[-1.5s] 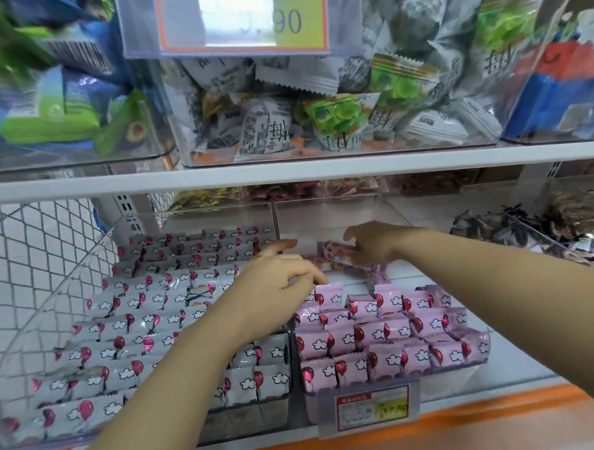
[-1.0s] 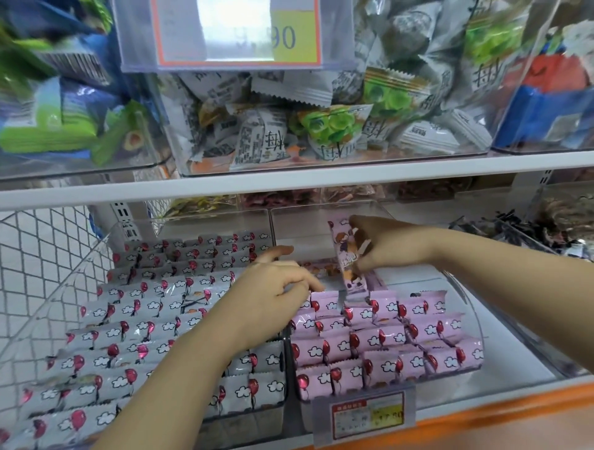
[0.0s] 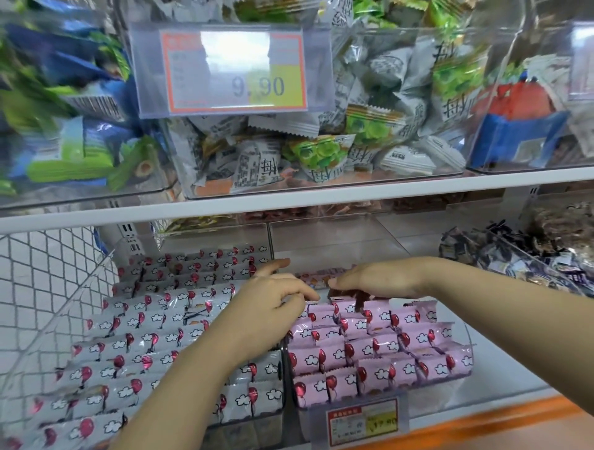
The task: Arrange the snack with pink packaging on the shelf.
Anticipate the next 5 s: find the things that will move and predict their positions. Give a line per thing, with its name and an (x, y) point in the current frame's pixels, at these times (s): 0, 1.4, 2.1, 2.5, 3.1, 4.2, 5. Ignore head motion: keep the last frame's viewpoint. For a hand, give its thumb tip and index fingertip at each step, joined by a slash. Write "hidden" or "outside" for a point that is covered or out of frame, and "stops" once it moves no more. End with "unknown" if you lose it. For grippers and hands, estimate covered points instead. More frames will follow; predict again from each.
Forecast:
pink snack packet: (344, 305) (376, 317) stops
pink snack packet: (319, 277) (341, 271) (362, 300) (369, 299) stops
pink snack packet: (369, 289) (369, 289) (369, 289) (369, 289) (374, 286) (389, 280) (394, 290)
left hand: (303, 287)/(326, 294) (335, 268)/(311, 268) (378, 286)/(370, 295) (366, 259)/(366, 285) (373, 272)/(373, 277) (371, 288)/(397, 290) (402, 286)/(396, 291)
right hand: (323, 281)/(322, 294) (407, 260)/(396, 248) stops

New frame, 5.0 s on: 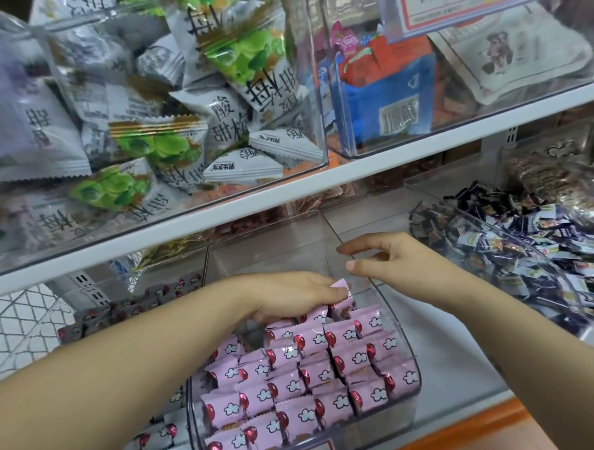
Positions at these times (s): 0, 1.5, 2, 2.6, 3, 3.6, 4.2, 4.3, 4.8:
pink snack packet: (341, 298) (335, 309) stops
pink snack packet: (280, 333) (280, 333) (280, 333) (257, 295) (276, 327) (281, 327) (274, 332) stops
left hand: (347, 292)/(350, 295) (297, 276)/(310, 278) (189, 316)/(213, 293) (184, 312)/(200, 309) (187, 312)/(207, 295) (189, 309)/(207, 292) (206, 312)/(230, 297) (226, 315)/(244, 305) (257, 325)/(256, 334)
right hand: (343, 263)/(331, 248) (340, 258)/(332, 243) (242, 308)/(251, 315) (237, 288)/(250, 296) (256, 323)/(266, 328) (255, 317)/(266, 323) (260, 320)/(266, 329) (271, 317)/(267, 333) (293, 309)/(284, 313)

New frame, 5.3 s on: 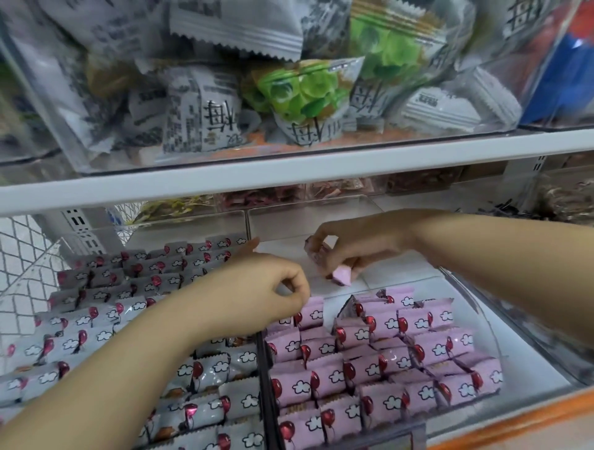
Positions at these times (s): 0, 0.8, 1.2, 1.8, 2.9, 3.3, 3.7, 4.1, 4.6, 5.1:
pink snack packet: (330, 263) (342, 311) (343, 309) (344, 308) (343, 311) (338, 306) (339, 310) (343, 306) stops
left hand: (315, 290)/(310, 304) (315, 288)/(304, 304) (311, 288)/(304, 302) (343, 297)/(339, 291) (351, 313)/(340, 306) (337, 302)/(319, 306) (335, 299)/(338, 306) (337, 286)/(326, 295) (341, 284)/(347, 266) outside/(361, 392)
right hand: (319, 273)/(309, 260) (321, 299)/(328, 322) (323, 300)/(338, 326) (323, 297)/(331, 327) (347, 285)/(353, 307) (359, 302)/(357, 316) (352, 304)/(356, 319) (355, 299)/(359, 315) (395, 267)/(366, 253) outside/(410, 380)

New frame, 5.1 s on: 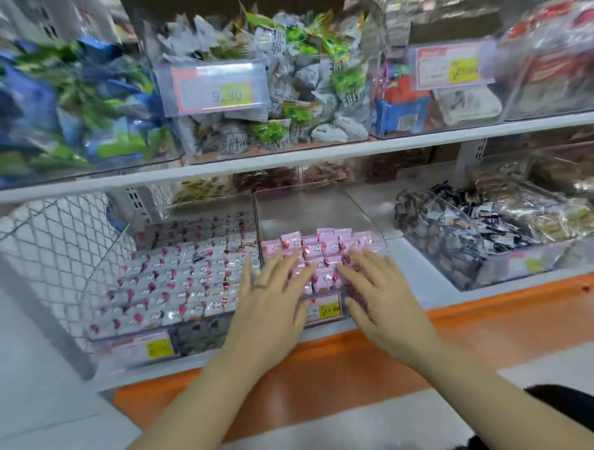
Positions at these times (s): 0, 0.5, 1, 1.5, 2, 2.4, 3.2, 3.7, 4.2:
left hand: (306, 302)/(310, 271) (285, 324)/(287, 277) (245, 294)/(246, 256) (174, 313)/(181, 282) (173, 304)/(183, 270) (173, 297)/(177, 270) (122, 282)/(135, 271) (101, 288)/(110, 263) (188, 314)/(200, 294)
right hand: (347, 297)/(340, 271) (326, 304)/(323, 277) (304, 287)/(298, 256) (199, 331)/(208, 279) (205, 265)/(222, 260) (194, 255)/(205, 252) (209, 243)/(207, 247) (155, 292)/(149, 276) (248, 326)/(246, 309)

